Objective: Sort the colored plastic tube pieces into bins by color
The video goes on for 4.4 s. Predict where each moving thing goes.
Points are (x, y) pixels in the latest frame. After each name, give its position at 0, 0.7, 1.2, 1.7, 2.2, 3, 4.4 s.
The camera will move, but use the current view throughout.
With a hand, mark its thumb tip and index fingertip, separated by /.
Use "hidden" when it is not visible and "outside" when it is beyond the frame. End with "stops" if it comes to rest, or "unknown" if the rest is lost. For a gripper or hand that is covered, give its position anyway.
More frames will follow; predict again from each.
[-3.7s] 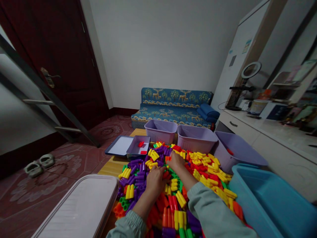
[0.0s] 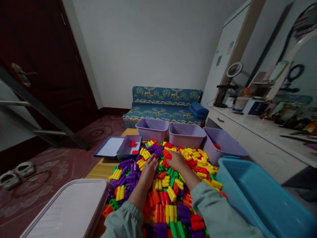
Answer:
handful of orange tube pieces: (167, 157) (163, 156) (168, 152) (165, 157) (166, 160) (176, 157) hidden
left hand: (155, 159)/(155, 154) (156, 159)/(155, 154) (156, 159)/(156, 154) (162, 162)/(159, 153) (161, 161)/(160, 160) (167, 166)/(165, 162) (166, 166)/(168, 162)
right hand: (168, 159)/(168, 151) (163, 160)/(164, 152) (163, 154)/(164, 151) (165, 158)/(163, 153) (170, 155)/(171, 155) (174, 156)/(175, 157) (216, 135)/(215, 133)

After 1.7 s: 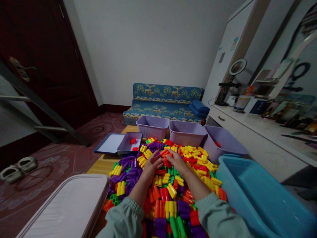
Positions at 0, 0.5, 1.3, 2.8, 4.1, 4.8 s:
handful of orange tube pieces: (166, 154) (167, 157) (177, 154) hidden hidden hidden
handful of red tube pieces: hidden hidden hidden hidden (163, 156) (159, 163)
orange tube piece: hidden hidden hidden hidden (180, 153) (176, 166)
left hand: (162, 159)/(159, 150) (162, 158)/(160, 157) (168, 163)/(166, 159) (167, 163)/(169, 159) (164, 158)/(163, 152) (162, 156)/(161, 157)
right hand: (166, 156)/(164, 150) (171, 153)/(171, 153) (174, 153)/(175, 155) (217, 133)/(216, 132) (178, 155)/(180, 148) (176, 172)/(171, 165)

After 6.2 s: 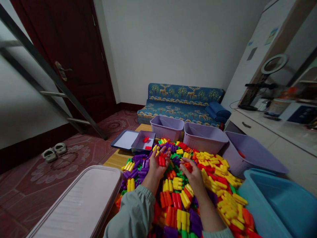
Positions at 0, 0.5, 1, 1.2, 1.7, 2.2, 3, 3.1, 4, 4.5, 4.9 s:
handful of red tube pieces: (162, 160) (143, 140) (147, 140) stops
handful of purple tube pieces: hidden hidden hidden hidden hidden (173, 148) (180, 159) (181, 159) (183, 161) (183, 162) (188, 162)
left hand: (158, 147)/(164, 146) (138, 137)/(142, 132) (142, 134)/(147, 132) (166, 147)/(167, 144) (178, 165)/(183, 163) (171, 152)/(169, 149) (175, 154)/(177, 158) (176, 155)/(178, 159) (179, 157)/(183, 157) (182, 160)/(183, 156) (172, 152)/(169, 146)
right hand: (182, 164)/(182, 159) (181, 165)/(182, 159) (182, 165)/(182, 160) (184, 163)/(184, 158) (190, 160)/(188, 158) (184, 163)/(184, 158) (182, 163)/(183, 158) (183, 163)/(183, 157) (183, 164)/(183, 161) (182, 165)/(180, 161) (185, 162)/(184, 159)

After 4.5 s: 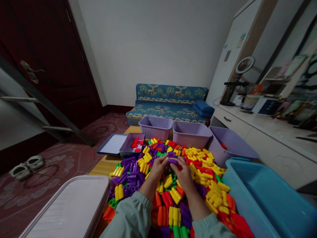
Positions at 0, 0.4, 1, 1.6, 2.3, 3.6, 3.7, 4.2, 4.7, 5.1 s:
handful of purple tube pieces: (173, 160) (177, 159) (178, 156) (184, 129) hidden hidden hidden hidden hidden hidden
yellow tube piece: hidden hidden hidden hidden hidden hidden hidden (142, 160) (142, 160) (149, 159)
left hand: (171, 158)/(172, 154) (161, 152)/(159, 145) (168, 162)/(168, 153) (164, 154)/(165, 153) (168, 160)/(171, 155) (166, 158)/(166, 155) (167, 158)/(165, 153) (165, 156)/(164, 153) (165, 158)/(165, 152) (150, 158)/(151, 153)
right hand: (171, 163)/(169, 159) (174, 160)/(173, 157) (177, 155)/(176, 155) (182, 128)/(184, 130) (178, 155)/(177, 150) (178, 158)/(174, 157) (179, 156)/(175, 155) (172, 157)/(171, 154) (171, 162)/(168, 154) (174, 158)/(173, 155)

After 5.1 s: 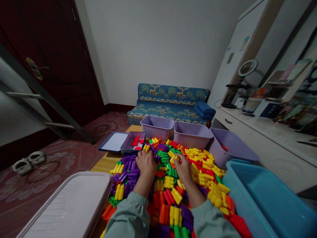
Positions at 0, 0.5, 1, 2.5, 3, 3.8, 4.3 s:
yellow tube piece: (174, 159) (175, 159) (172, 162) (173, 158) (173, 160) (173, 160) (185, 137)
yellow tube piece: (150, 158) (158, 156) (167, 160) (170, 159) (170, 161) (171, 161) (188, 139)
left hand: (151, 157)/(152, 152) (161, 158)/(162, 155) (169, 157)/(166, 157) (171, 159)/(170, 158) (170, 157)/(169, 162) (171, 158)/(170, 160) (169, 158)/(168, 159)
right hand: (175, 158)/(174, 155) (175, 159)/(175, 156) (172, 165)/(171, 155) (172, 163)/(173, 152) (172, 163)/(170, 155) (172, 160)/(172, 158) (186, 136)/(186, 137)

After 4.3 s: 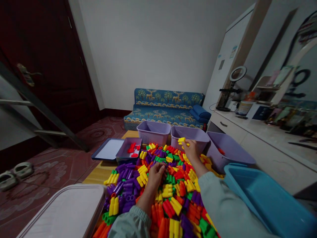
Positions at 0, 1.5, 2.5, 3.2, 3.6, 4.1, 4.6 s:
yellow tube piece: (186, 144) hidden (176, 145) hidden hidden hidden hidden
handful of yellow tube pieces: hidden (187, 148) (194, 145) hidden hidden hidden hidden
left hand: (167, 165)/(166, 166) (173, 154)/(178, 157) (173, 158)/(178, 160) (174, 158)/(180, 155) (168, 172)/(171, 164) (157, 157)/(161, 147) (161, 159)/(160, 156)
right hand: (183, 141)/(183, 141) (185, 150)/(185, 151) (196, 142)/(198, 142) (186, 146)/(185, 140) (185, 147)/(185, 138) (170, 166)/(168, 163) (170, 168)/(166, 166)

